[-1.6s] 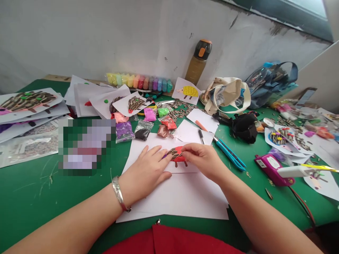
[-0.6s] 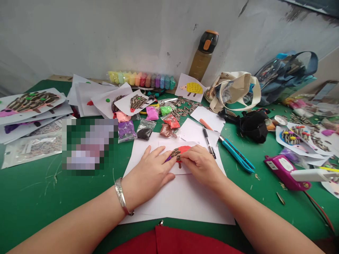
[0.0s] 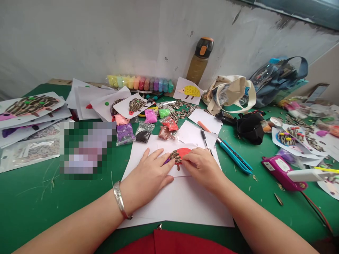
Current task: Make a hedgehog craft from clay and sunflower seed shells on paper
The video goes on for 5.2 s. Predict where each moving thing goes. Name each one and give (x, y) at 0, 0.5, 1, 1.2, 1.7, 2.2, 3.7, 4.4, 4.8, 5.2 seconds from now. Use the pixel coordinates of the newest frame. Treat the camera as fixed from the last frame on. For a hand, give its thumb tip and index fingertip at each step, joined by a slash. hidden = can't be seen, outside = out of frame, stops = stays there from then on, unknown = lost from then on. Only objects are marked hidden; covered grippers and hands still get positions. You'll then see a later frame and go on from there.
small bag of brown clay: (165, 133) (165, 133) (165, 133) (165, 133) (165, 133) (165, 133) (150, 132) (153, 137) stops
small bag of red clay: (170, 125) (170, 125) (170, 125) (170, 125) (170, 125) (170, 125) (160, 129) stops
striped sunflower seed shell: hidden hidden hidden hidden hidden hidden (171, 129) (189, 144) (186, 147) (190, 143)
left hand: (171, 176)/(177, 163) (170, 177)/(176, 163) (169, 176)/(172, 164) (168, 177)/(171, 165) (165, 175)/(169, 166) (163, 177)/(167, 169) (163, 154)/(168, 146) (169, 160)/(174, 155) (169, 159)/(173, 154) (169, 160)/(171, 156)
right hand: (184, 159)/(180, 164) (186, 158)/(183, 164) (199, 148)/(192, 149) (197, 150)/(190, 150) (200, 149)/(191, 148) (204, 144)/(195, 146) (176, 128)/(173, 131) (192, 145)/(185, 143) (190, 146)/(182, 147) (193, 145)/(186, 143)

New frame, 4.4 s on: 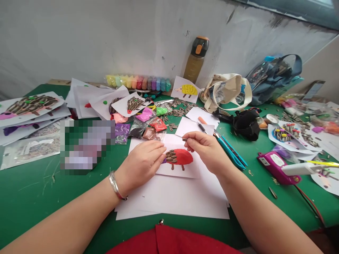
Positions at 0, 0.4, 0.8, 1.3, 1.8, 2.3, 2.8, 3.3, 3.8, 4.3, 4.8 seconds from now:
striped sunflower seed shell: (184, 140) (181, 142) (186, 139) (183, 143) (178, 148) (176, 149) (175, 150) (174, 150) (175, 150) hidden hidden
left hand: (165, 155)/(170, 150) (165, 154)/(169, 149) (165, 155)/(167, 152) (164, 156)/(166, 155) (165, 157)/(165, 158) (168, 158)/(169, 155) (170, 162)/(171, 155) (174, 165)/(173, 155) (173, 165)/(172, 156) (171, 165)/(171, 152) (170, 167)/(166, 160)
right hand: (187, 140)/(181, 139) (186, 141)/(178, 142) (189, 140)/(182, 139) (187, 145)/(182, 145) (183, 148)/(177, 149) (180, 147)/(176, 150) (180, 148)/(177, 152) (179, 148)/(175, 154) (181, 149)/(180, 156) (186, 141)/(183, 146) (176, 126)/(174, 131)

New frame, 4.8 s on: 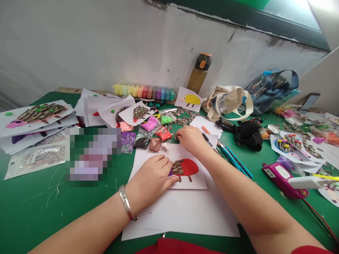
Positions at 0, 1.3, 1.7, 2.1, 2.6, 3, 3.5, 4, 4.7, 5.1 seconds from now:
striped sunflower seed shell: (176, 137) (189, 168) (191, 167) (186, 164) (183, 162) (182, 164) (183, 164) (181, 165) hidden hidden
right hand: (181, 135)/(179, 140) (196, 165)/(187, 169) (196, 166)/(193, 170) (191, 163)/(186, 166) (189, 161)/(184, 165) (186, 163)/(180, 166) (188, 161)/(186, 168) (187, 165)/(184, 170) (187, 137)/(182, 142) (184, 132)/(180, 135)

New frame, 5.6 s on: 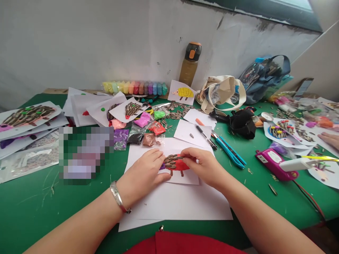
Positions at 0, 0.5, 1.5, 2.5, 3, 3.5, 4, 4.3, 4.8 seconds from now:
right hand: (185, 160)/(180, 161) (184, 161)/(179, 162) (186, 159)/(180, 160) (184, 158)/(177, 163) (185, 158)/(181, 162) (183, 159)/(181, 164) (185, 157)/(181, 162) (186, 154)/(182, 159) (173, 126)/(170, 130)

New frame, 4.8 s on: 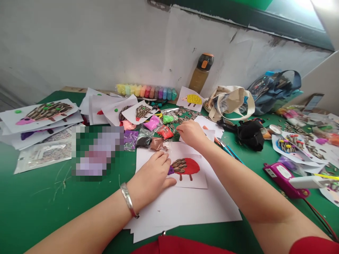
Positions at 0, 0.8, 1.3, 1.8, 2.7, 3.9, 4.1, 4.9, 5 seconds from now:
striped sunflower seed shell: (176, 129) (189, 166) (187, 168) (187, 168) (187, 167) (186, 167) hidden hidden hidden
striped sunflower seed shell: hidden hidden hidden hidden hidden hidden hidden (175, 127) (181, 131)
left hand: (175, 180)/(172, 165) (175, 178)/(174, 166) (175, 178)/(175, 166) (174, 179)/(173, 165) (174, 179)/(173, 165) (180, 183)/(183, 168) (180, 184)/(184, 169) (178, 181)/(178, 164) (177, 181)/(178, 165)
right hand: (181, 131)/(178, 135) (194, 167)/(186, 170) (194, 166)/(189, 171) (191, 167)/(187, 175) (191, 167)/(189, 175) (194, 165)/(187, 169) (194, 163)/(187, 166) (179, 128)/(175, 130) (186, 131)/(181, 134)

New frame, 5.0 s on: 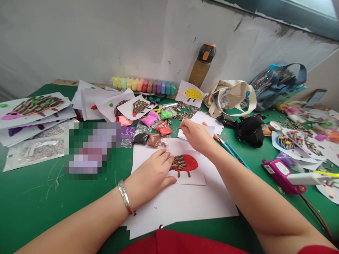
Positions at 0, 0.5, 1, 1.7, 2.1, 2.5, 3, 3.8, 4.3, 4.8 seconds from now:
striped sunflower seed shell: (180, 128) (186, 169) (185, 169) (187, 169) (186, 168) (185, 169) hidden hidden hidden hidden
striped sunflower seed shell: hidden hidden hidden hidden hidden hidden hidden hidden (166, 121) (187, 132)
left hand: (175, 178)/(175, 162) (178, 177)/(177, 160) (176, 175)/(175, 160) (175, 175)/(175, 161) (175, 176)/(175, 160) (176, 175)/(175, 160) (180, 179)/(184, 164) (176, 176)/(178, 158) stops
right hand: (185, 127)/(179, 130) (191, 169)/(185, 170) (190, 169)/(185, 171) (193, 167)/(189, 170) (190, 169)/(188, 175) (193, 167)/(191, 172) (196, 162)/(191, 167) (183, 127)/(177, 130) (173, 124)/(168, 124) (190, 132)/(185, 134)

